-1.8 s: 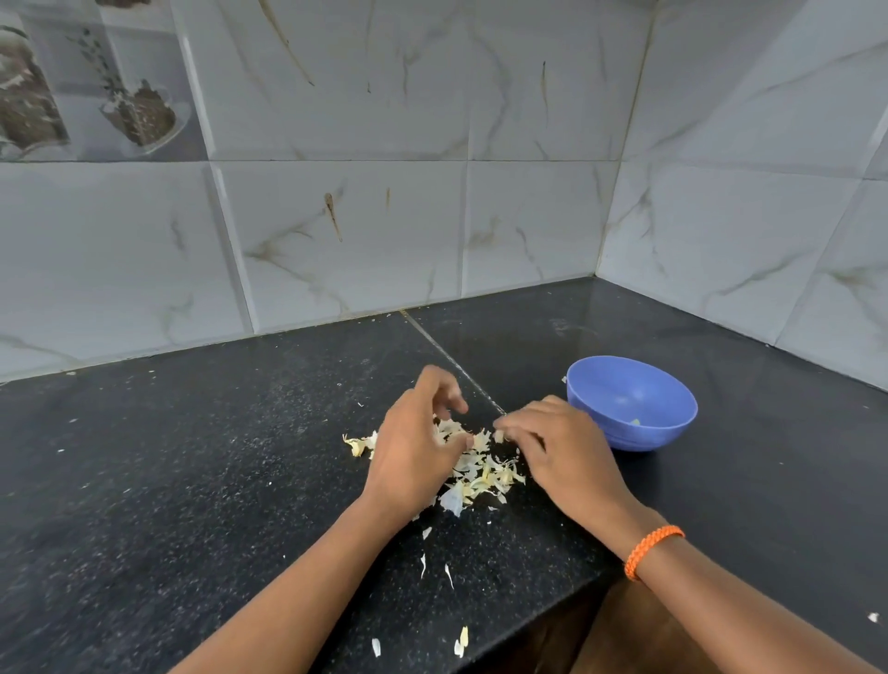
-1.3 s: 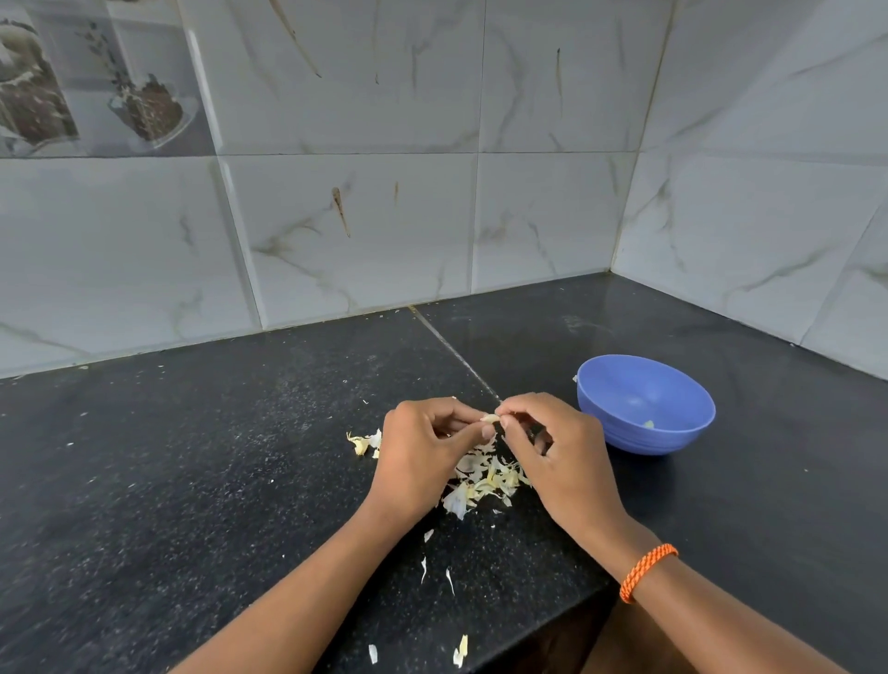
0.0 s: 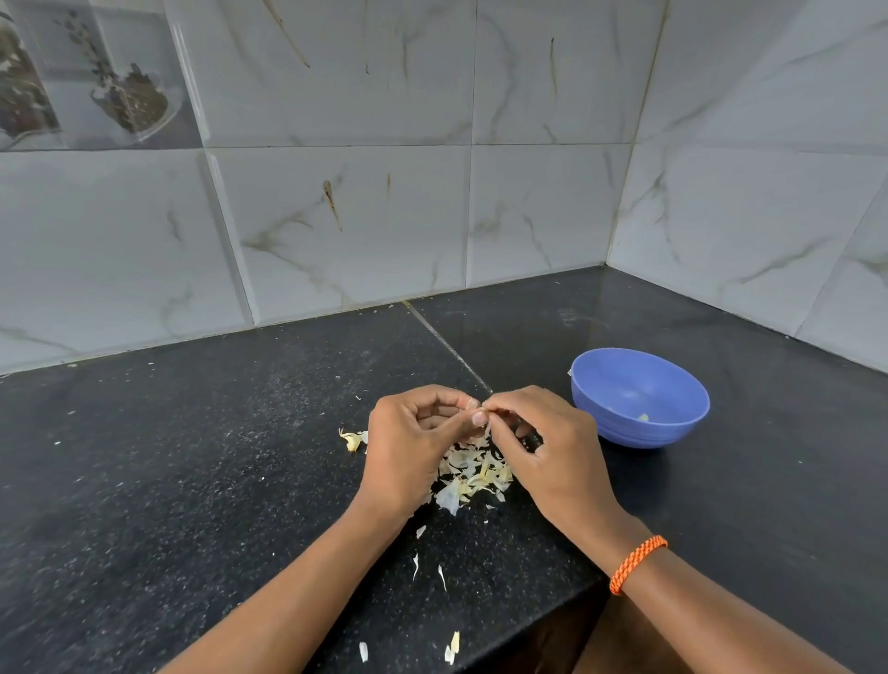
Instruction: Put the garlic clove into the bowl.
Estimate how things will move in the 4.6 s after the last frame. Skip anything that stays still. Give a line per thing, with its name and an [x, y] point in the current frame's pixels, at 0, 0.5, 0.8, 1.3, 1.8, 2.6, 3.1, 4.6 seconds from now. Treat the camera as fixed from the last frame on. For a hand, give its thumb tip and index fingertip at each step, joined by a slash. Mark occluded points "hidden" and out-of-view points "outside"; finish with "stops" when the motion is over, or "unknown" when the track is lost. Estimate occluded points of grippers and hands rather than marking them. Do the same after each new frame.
left hand: [484, 416]/[476, 408] [482, 417]/[488, 409] [476, 417]/[487, 408] [476, 418]/[498, 401] [473, 415]/[465, 362] [474, 413]/[459, 351] [481, 414]/[465, 354] [477, 419]/[466, 376]
right hand: [490, 416]/[487, 404] [489, 410]/[488, 409] [491, 412]/[489, 412] [494, 409]/[488, 411] [495, 410]/[486, 396] [502, 404]/[494, 410] [493, 413]/[490, 402] [487, 414]/[466, 394]

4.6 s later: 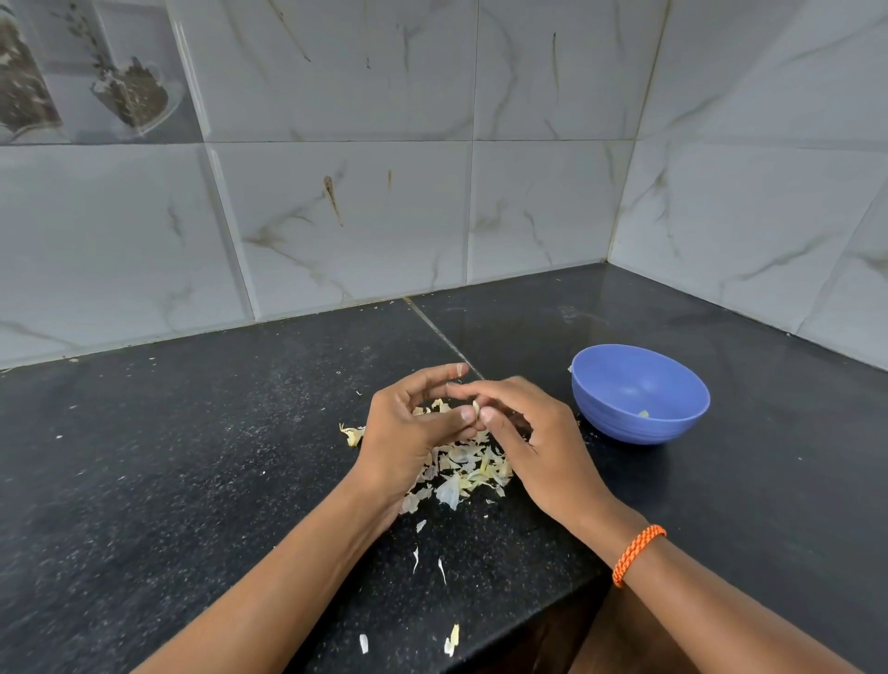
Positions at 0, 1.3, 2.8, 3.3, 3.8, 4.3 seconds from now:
small garlic clove: [476, 409] [479, 418] [479, 410] [482, 407] [500, 400] hidden
left hand: [477, 414]/[466, 371] [478, 419]/[468, 376] [454, 414]/[467, 375] [476, 403]/[474, 408] [467, 389]/[451, 421] [452, 404]/[464, 389]
right hand: [487, 410]/[467, 389] [485, 415]/[484, 404] [496, 406]/[497, 386] [494, 411]/[498, 377] [502, 405]/[499, 403] [542, 401]/[521, 405]

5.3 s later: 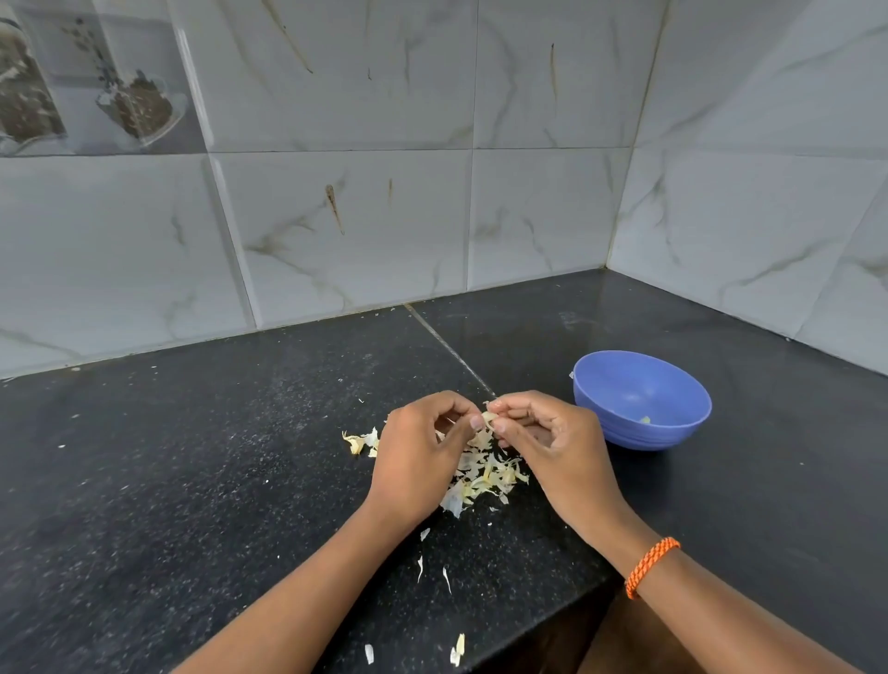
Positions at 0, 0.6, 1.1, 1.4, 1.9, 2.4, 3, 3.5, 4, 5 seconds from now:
left hand: [486, 408]/[480, 425] [482, 419]/[490, 407] [486, 424]/[496, 414] [472, 409]/[473, 379] [477, 420]/[468, 371] [479, 416]/[470, 376] [479, 414]/[474, 379] [475, 409]/[471, 380] [482, 422]/[471, 380] [464, 399]/[478, 421]
right hand: [497, 424]/[492, 409] [495, 421]/[490, 408] [489, 425]/[495, 431] [500, 410]/[491, 413] [497, 414]/[504, 406] [492, 421]/[480, 407] [501, 415]/[493, 413] [502, 425]/[502, 421] [503, 426]/[508, 407] [513, 415]/[519, 381]

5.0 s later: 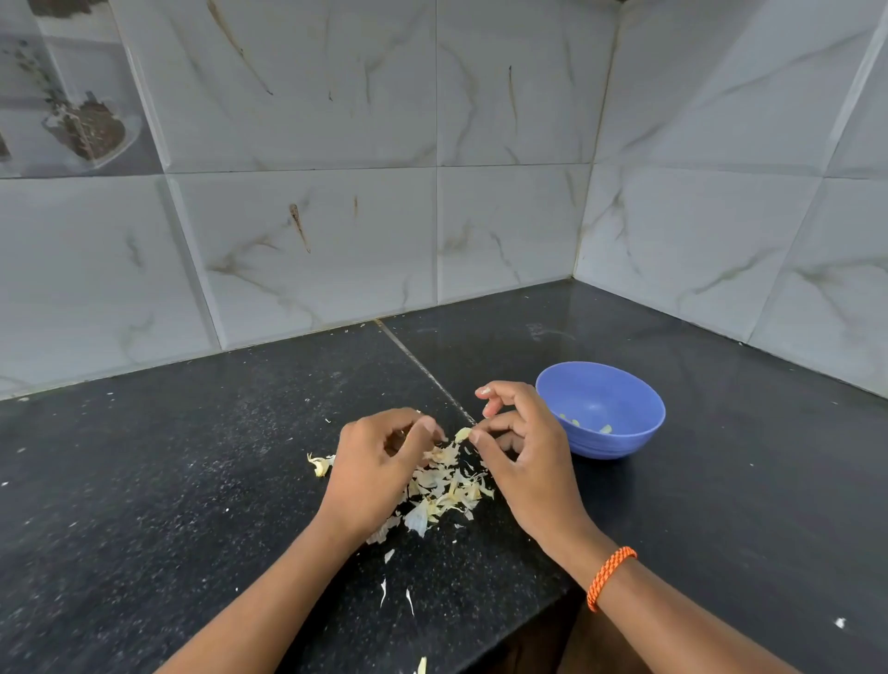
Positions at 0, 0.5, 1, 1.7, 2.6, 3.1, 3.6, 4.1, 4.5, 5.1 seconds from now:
small garlic clove: [462, 435] [461, 441] [459, 437] hidden hidden hidden hidden [441, 433] [451, 440] [493, 408]
left hand: [426, 417]/[440, 438] [435, 421]/[435, 436] [455, 439]/[454, 401] [419, 428]/[427, 419] [397, 416]/[410, 396] [406, 415]/[409, 399] [375, 412]/[405, 394] [379, 427]/[422, 390] [417, 417]/[432, 392] [417, 430]/[433, 423]
right hand: [475, 430]/[479, 397] [476, 437]/[474, 407] [472, 432]/[477, 405] [473, 437]/[459, 433] [460, 404]/[450, 405] [445, 438]/[439, 440] [430, 469]/[431, 475] [450, 438]/[445, 428] [465, 439]/[456, 420] [507, 406]/[499, 395]

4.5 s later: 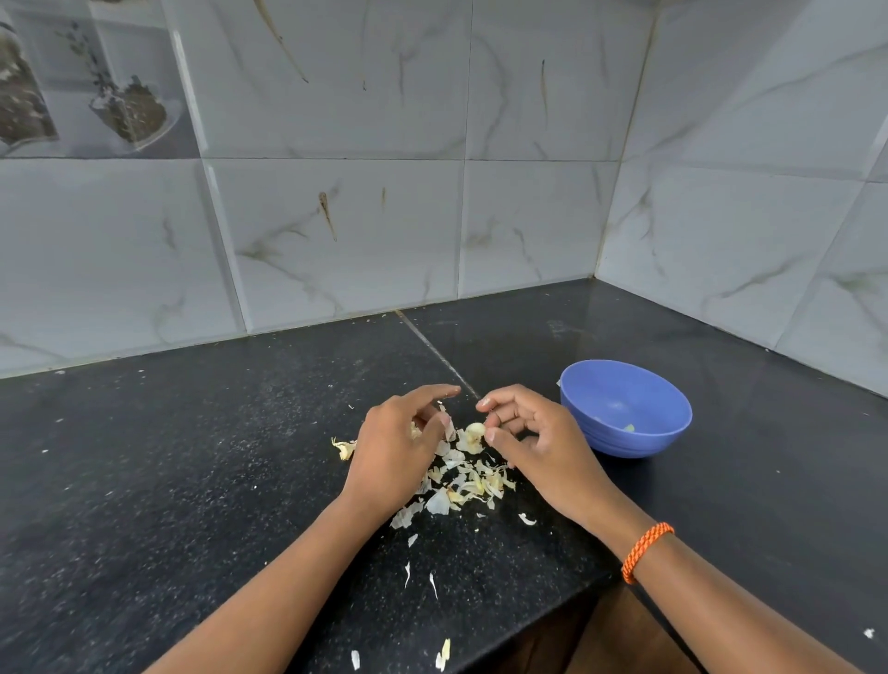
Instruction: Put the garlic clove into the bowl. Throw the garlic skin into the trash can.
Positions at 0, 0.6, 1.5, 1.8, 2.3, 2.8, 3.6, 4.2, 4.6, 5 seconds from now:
small garlic clove: [476, 431] [519, 401] hidden hidden hidden hidden hidden hidden hidden hidden
pile of garlic skins: [455, 475] [455, 475] [455, 475] [414, 455] [420, 446] [415, 441] [402, 440] [408, 452] [379, 460] [368, 479]
left hand: [442, 407]/[458, 383] [441, 420]/[457, 413] [356, 391]/[361, 395] [389, 400]/[398, 392] [357, 447]/[357, 443] [362, 412]/[375, 403] [359, 419]/[364, 407] [366, 383]/[378, 381] [318, 404]/[346, 390] [283, 445]/[284, 420]
right hand: [489, 430]/[482, 411] [533, 400]/[526, 388] [483, 411]/[485, 390] [412, 409]/[409, 396] [559, 467]/[566, 444] [466, 454]/[472, 424] [442, 423]/[454, 401] [400, 425]/[379, 418] [378, 427]/[365, 418] [330, 490]/[339, 469]

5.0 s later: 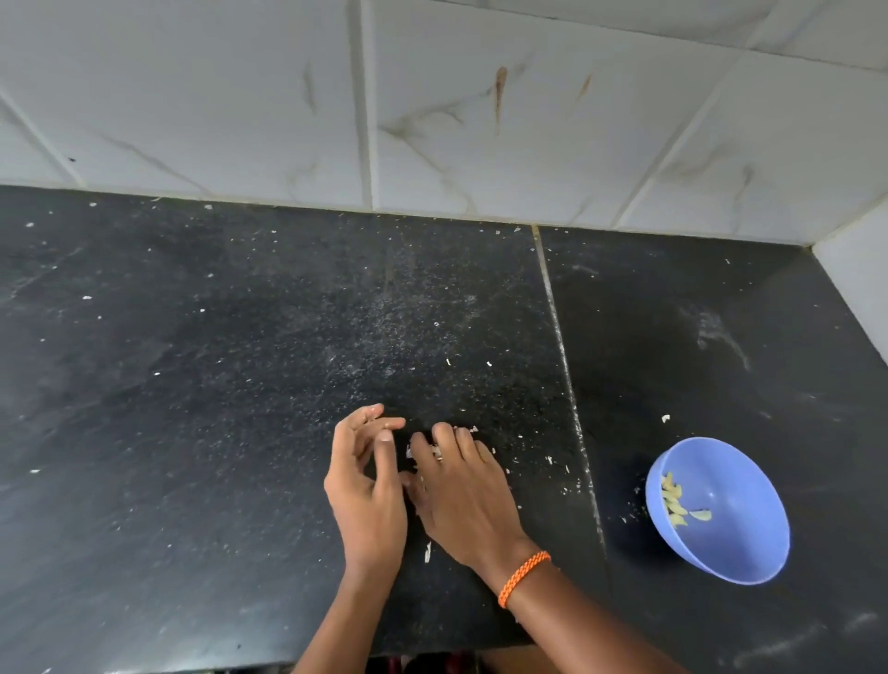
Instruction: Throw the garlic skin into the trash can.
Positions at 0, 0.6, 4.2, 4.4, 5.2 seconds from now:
pile of garlic skins: [441, 466] [435, 448] [176, 664] stops
left hand: [380, 434]/[386, 412] [349, 460]/[356, 445] outside outside outside
right hand: [409, 470]/[421, 443] [414, 418]/[427, 449] outside outside outside

